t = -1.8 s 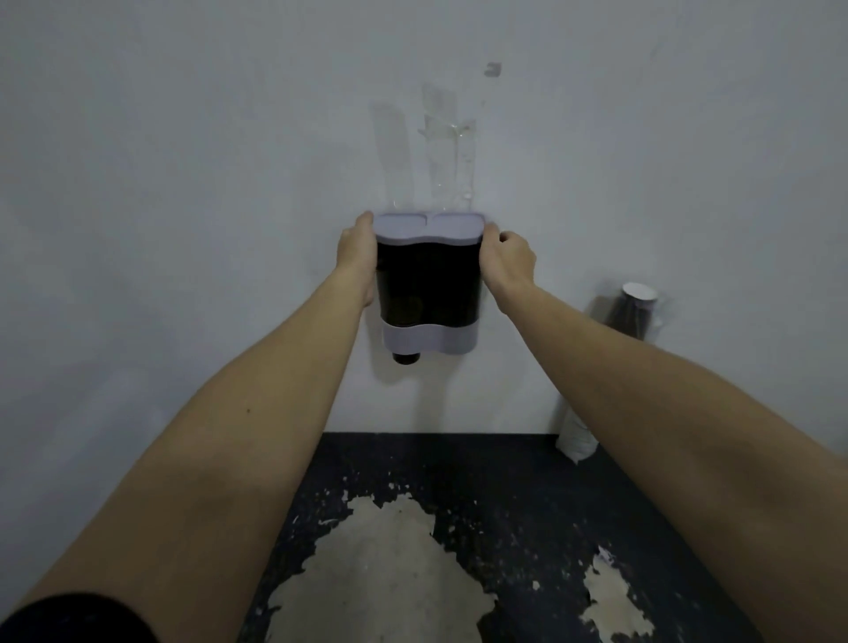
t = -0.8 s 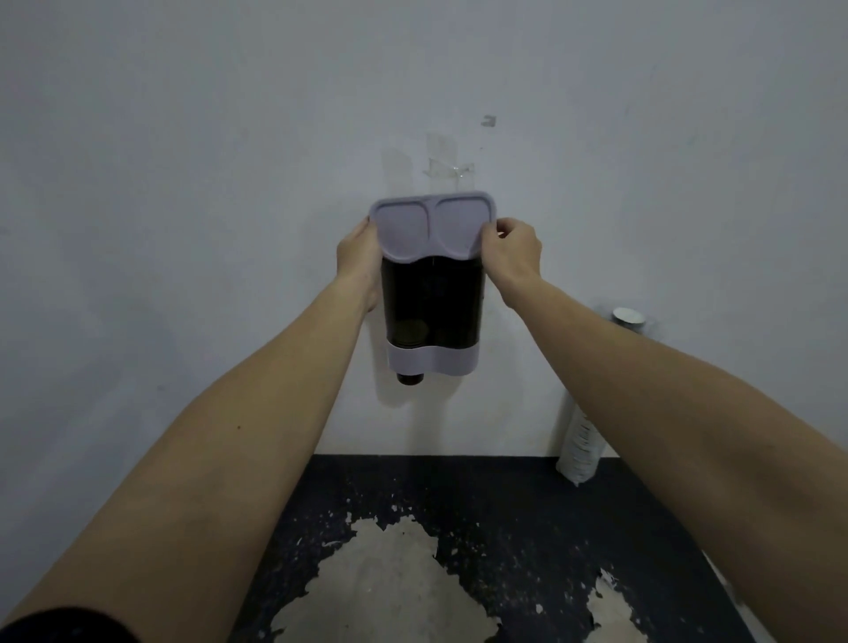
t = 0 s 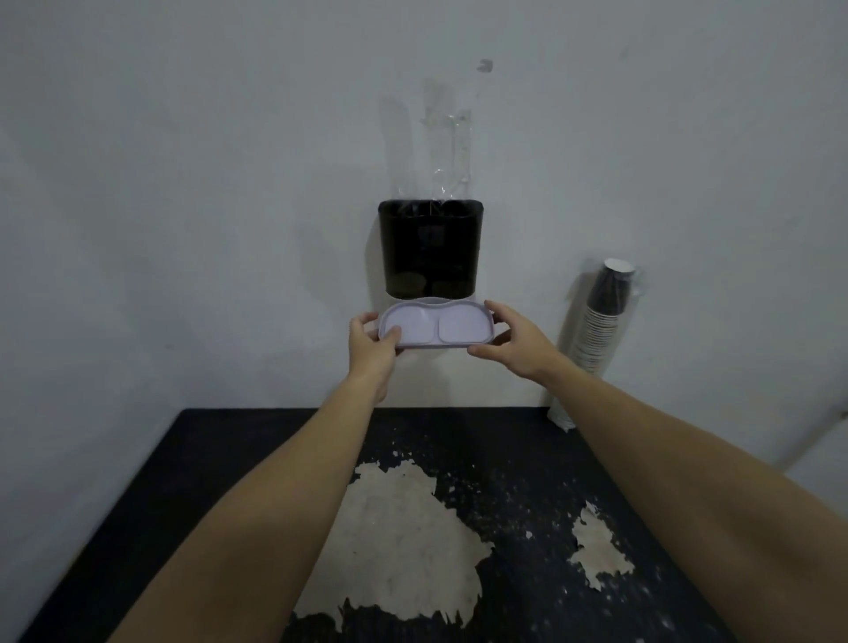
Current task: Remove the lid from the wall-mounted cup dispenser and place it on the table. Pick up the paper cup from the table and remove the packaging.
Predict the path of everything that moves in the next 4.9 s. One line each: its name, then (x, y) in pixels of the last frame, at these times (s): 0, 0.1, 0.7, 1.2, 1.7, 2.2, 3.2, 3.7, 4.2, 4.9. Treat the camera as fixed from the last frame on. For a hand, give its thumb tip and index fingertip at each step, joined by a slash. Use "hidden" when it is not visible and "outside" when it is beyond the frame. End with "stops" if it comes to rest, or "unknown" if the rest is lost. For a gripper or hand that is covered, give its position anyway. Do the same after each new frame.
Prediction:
lavender dispenser lid: (436, 323) (441, 341) (467, 417) (467, 438) (465, 426) stops
stack of paper cups: (596, 335) (596, 335) (596, 335) (596, 335) (596, 335) (596, 335) (597, 331) (602, 324) (543, 314) (353, 406)
clear plastic cup sleeve: (596, 335) (596, 335) (596, 335) (596, 335) (596, 335) (596, 335) (597, 327) (602, 319) (545, 309) (367, 423)
left hand: (396, 329)/(380, 317) (404, 345)/(386, 335) (449, 432)/(435, 416) (449, 448)/(438, 441) (448, 433)/(434, 421) (477, 415)/(458, 403) (569, 388)/(563, 406) (552, 380)/(562, 383) (502, 339)/(511, 350) (292, 314)/(267, 320)
right hand: (469, 347)/(486, 303) (473, 364)/(490, 321) (493, 439)/(498, 413) (489, 449)/(497, 424) (486, 431)/(495, 409) (518, 402)/(533, 389) (579, 336)/(601, 323) (587, 328)/(594, 322) (532, 338)/(536, 312) (398, 403)/(367, 372)

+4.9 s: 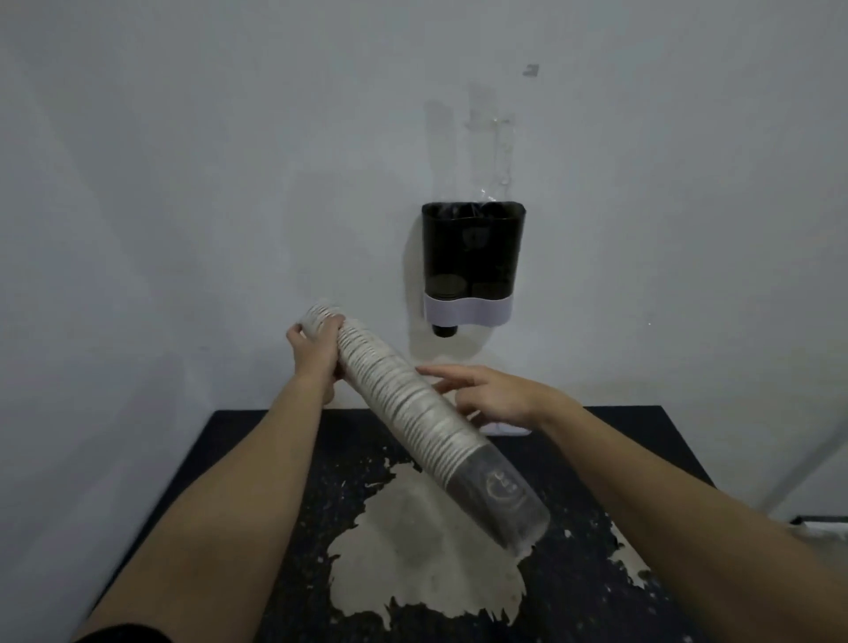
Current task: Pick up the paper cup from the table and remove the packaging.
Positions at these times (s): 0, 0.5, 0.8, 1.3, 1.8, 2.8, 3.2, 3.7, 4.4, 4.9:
stack of paper cups: (404, 404) (421, 373) (433, 380) (436, 402) (437, 402) (437, 406) stops
clear plastic cup sleeve: (419, 422) (423, 395) (434, 397) (436, 416) stops
left hand: (342, 315)/(313, 321) (436, 317)/(376, 260) (456, 358)/(403, 288) (461, 399)/(418, 332) (465, 398)/(419, 332) (416, 328)/(419, 332) (431, 333)/(434, 330) (413, 317)/(407, 320) (436, 340)/(427, 327) (428, 319)/(419, 331)
right hand: (454, 401)/(420, 371) (421, 431)/(420, 401) (429, 441)/(427, 403) (468, 357)/(447, 347) (428, 351)/(433, 347) (444, 343)/(443, 320) (446, 337)/(443, 331) (435, 320)/(445, 329) (443, 299)/(444, 320) (444, 327)/(451, 329)

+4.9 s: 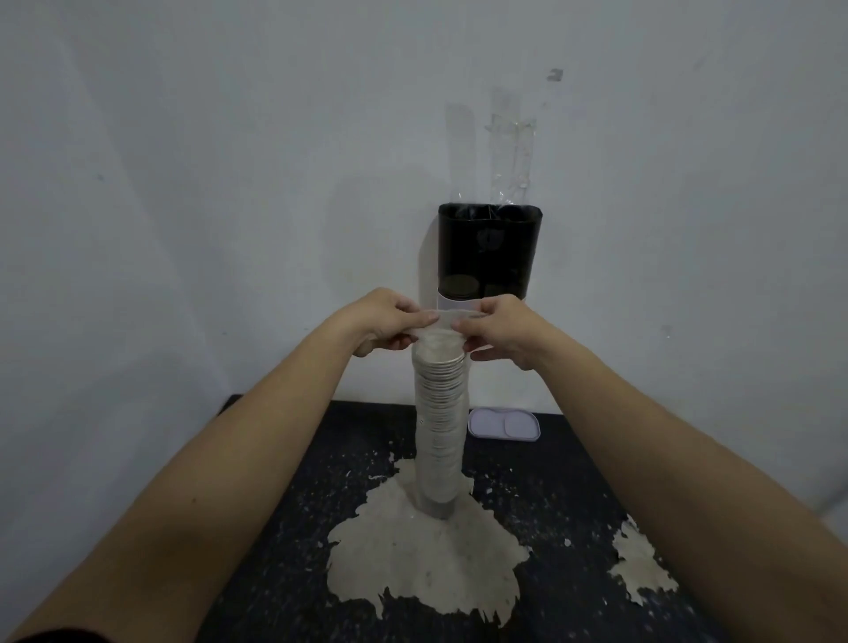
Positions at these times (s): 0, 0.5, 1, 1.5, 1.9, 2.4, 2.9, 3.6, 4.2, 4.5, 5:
stack of paper cups: (441, 408) (441, 407) (436, 406) (439, 403) (437, 402) (443, 405) (447, 405) (446, 405) (447, 400) (453, 396) (468, 380)
clear plastic cup sleeve: (441, 418) (440, 417) (436, 422) (439, 417) (437, 419) (443, 432) (446, 434) (445, 437) (446, 451) (450, 448) (442, 424)
left hand: (437, 317)/(428, 328) (423, 322)/(423, 332) (394, 360)/(403, 355) (414, 321)/(423, 327) (416, 355)/(412, 345) (419, 370)/(412, 371) (448, 358)/(435, 326) (446, 360)/(431, 325) (463, 400)/(444, 375) (467, 409)/(449, 380) (424, 378)/(411, 362)
right hand: (452, 326)/(459, 328) (457, 332)/(460, 334) (452, 360)/(451, 361) (442, 349)/(449, 344) (447, 359)/(454, 347) (455, 385)/(472, 384) (437, 367)/(465, 314) (439, 372)/(455, 322) (443, 420)/(446, 375) (437, 406)/(449, 361) (459, 365)/(475, 346)

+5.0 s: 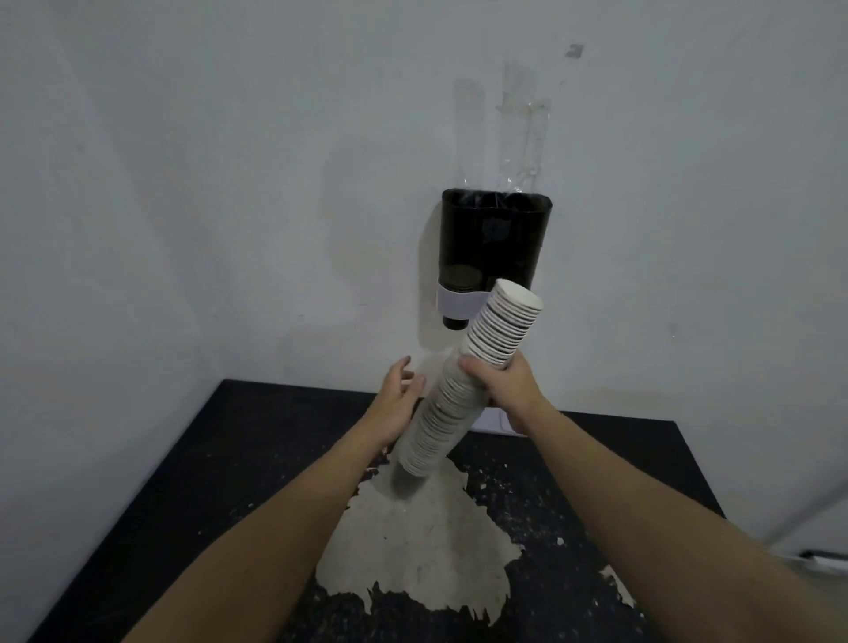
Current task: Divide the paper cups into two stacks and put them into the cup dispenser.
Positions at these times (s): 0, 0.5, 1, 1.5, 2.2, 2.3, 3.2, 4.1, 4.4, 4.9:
stack of paper cups: (468, 377) (492, 337) (490, 318) (482, 307) (493, 261) (495, 255) (495, 210) (487, 179) (483, 162) (490, 153)
clear plastic cup sleeve: (439, 422) (443, 350) (427, 340) (413, 340) (404, 343) (406, 343) (420, 366) (427, 375) (430, 365) (432, 367)
left hand: (421, 373)/(408, 355) (370, 341)/(321, 346) (328, 352)/(336, 355) (350, 354)/(346, 358) (371, 357)/(379, 360) (370, 363)/(378, 367) (393, 371)/(401, 372) (401, 369)/(407, 371) (409, 341)/(420, 346) (412, 352)/(426, 354)
right hand: (459, 361)/(476, 341) (529, 317)/(528, 327) (518, 298)/(524, 298) (499, 292)/(516, 280) (442, 305)/(504, 251) (443, 301)/(504, 246) (426, 302)/(480, 246) (419, 301)/(469, 248) (416, 286)/(464, 236) (418, 327)/(435, 281)

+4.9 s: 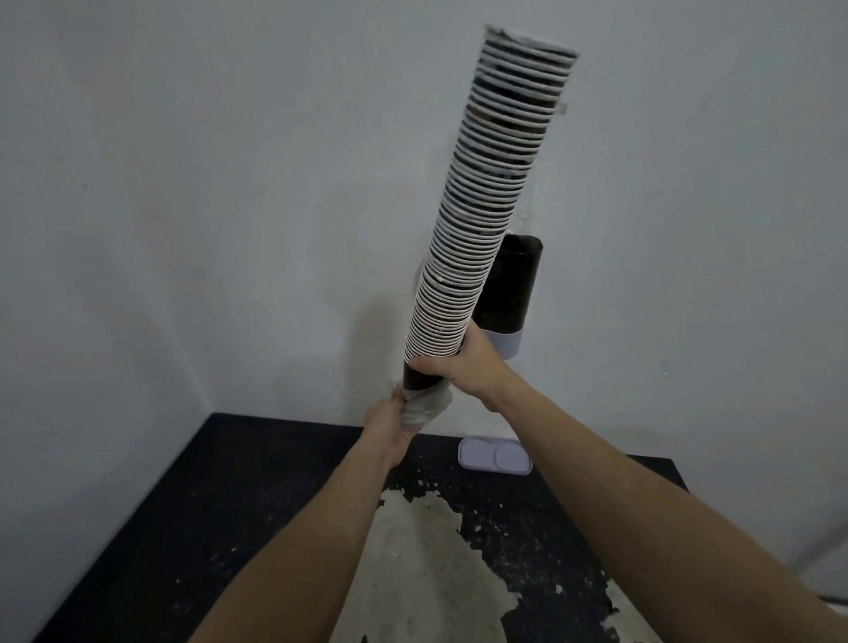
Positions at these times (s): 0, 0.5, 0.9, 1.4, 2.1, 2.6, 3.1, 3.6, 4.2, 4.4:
stack of paper cups: (482, 199) (477, 209) (464, 262) (458, 359) (445, 411) (453, 415) (449, 412) (457, 410) (454, 377) (462, 340)
clear plastic cup sleeve: (425, 404) (403, 414) (359, 439) (366, 460) (374, 462) stops
left hand: (405, 390)/(419, 391) (387, 419)/(373, 418) (354, 416)/(340, 421) (380, 465)/(369, 455) (459, 478)/(433, 433) (466, 482)/(441, 436) (460, 472)/(440, 428) (462, 468)/(444, 426) (459, 469)/(442, 426) (463, 466)/(450, 428)
right hand: (412, 366)/(429, 320) (420, 361)/(442, 317) (419, 394)/(435, 357) (423, 465)/(447, 422) (429, 507)/(443, 468) (450, 492)/(452, 448) (440, 466)/(454, 419) (441, 457)/(460, 416) (439, 427)/(459, 385) (445, 390)/(466, 350)

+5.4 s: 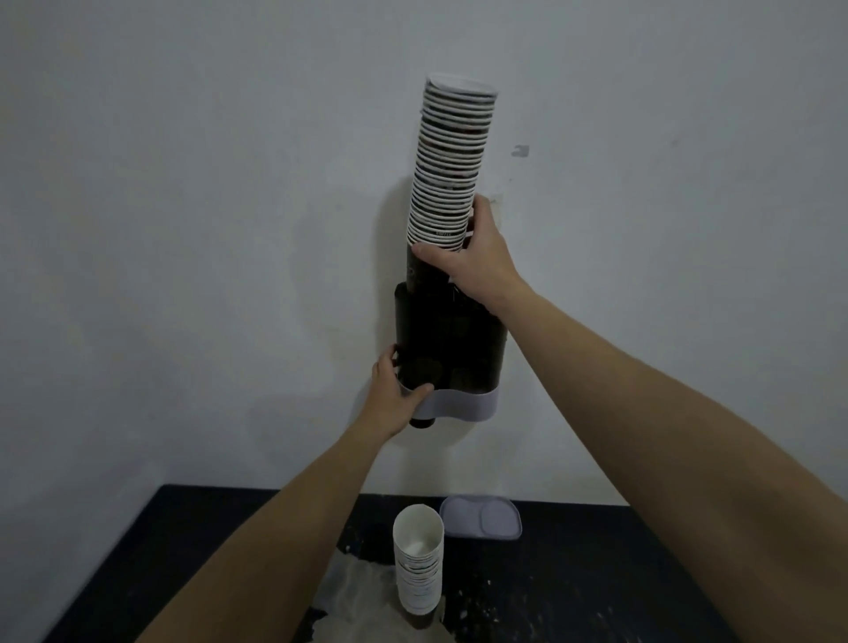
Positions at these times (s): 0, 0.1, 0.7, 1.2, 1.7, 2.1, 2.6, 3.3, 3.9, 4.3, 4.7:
stack of paper cups: (447, 179) (442, 190) (426, 240) (421, 257) (420, 270) (423, 293) (424, 313) (424, 332) stops
left hand: (431, 388)/(396, 347) (427, 386)/(397, 347) (425, 386)/(398, 348) (427, 386)/(399, 348) (426, 386)/(399, 350) (426, 387)/(398, 349) (427, 386)/(399, 349) (428, 386)/(399, 349) (404, 424)/(385, 395) (393, 575)/(385, 522) (424, 630)/(405, 564)
right hand: (414, 249)/(452, 205) (411, 261)/(447, 216) (397, 279)/(437, 256) (401, 289)/(438, 279) (402, 290)/(434, 285) (410, 276)/(446, 279) (439, 276)/(436, 274) (435, 288)/(438, 286) (427, 398)/(424, 358) (436, 600)/(443, 527) (426, 630)/(431, 549)

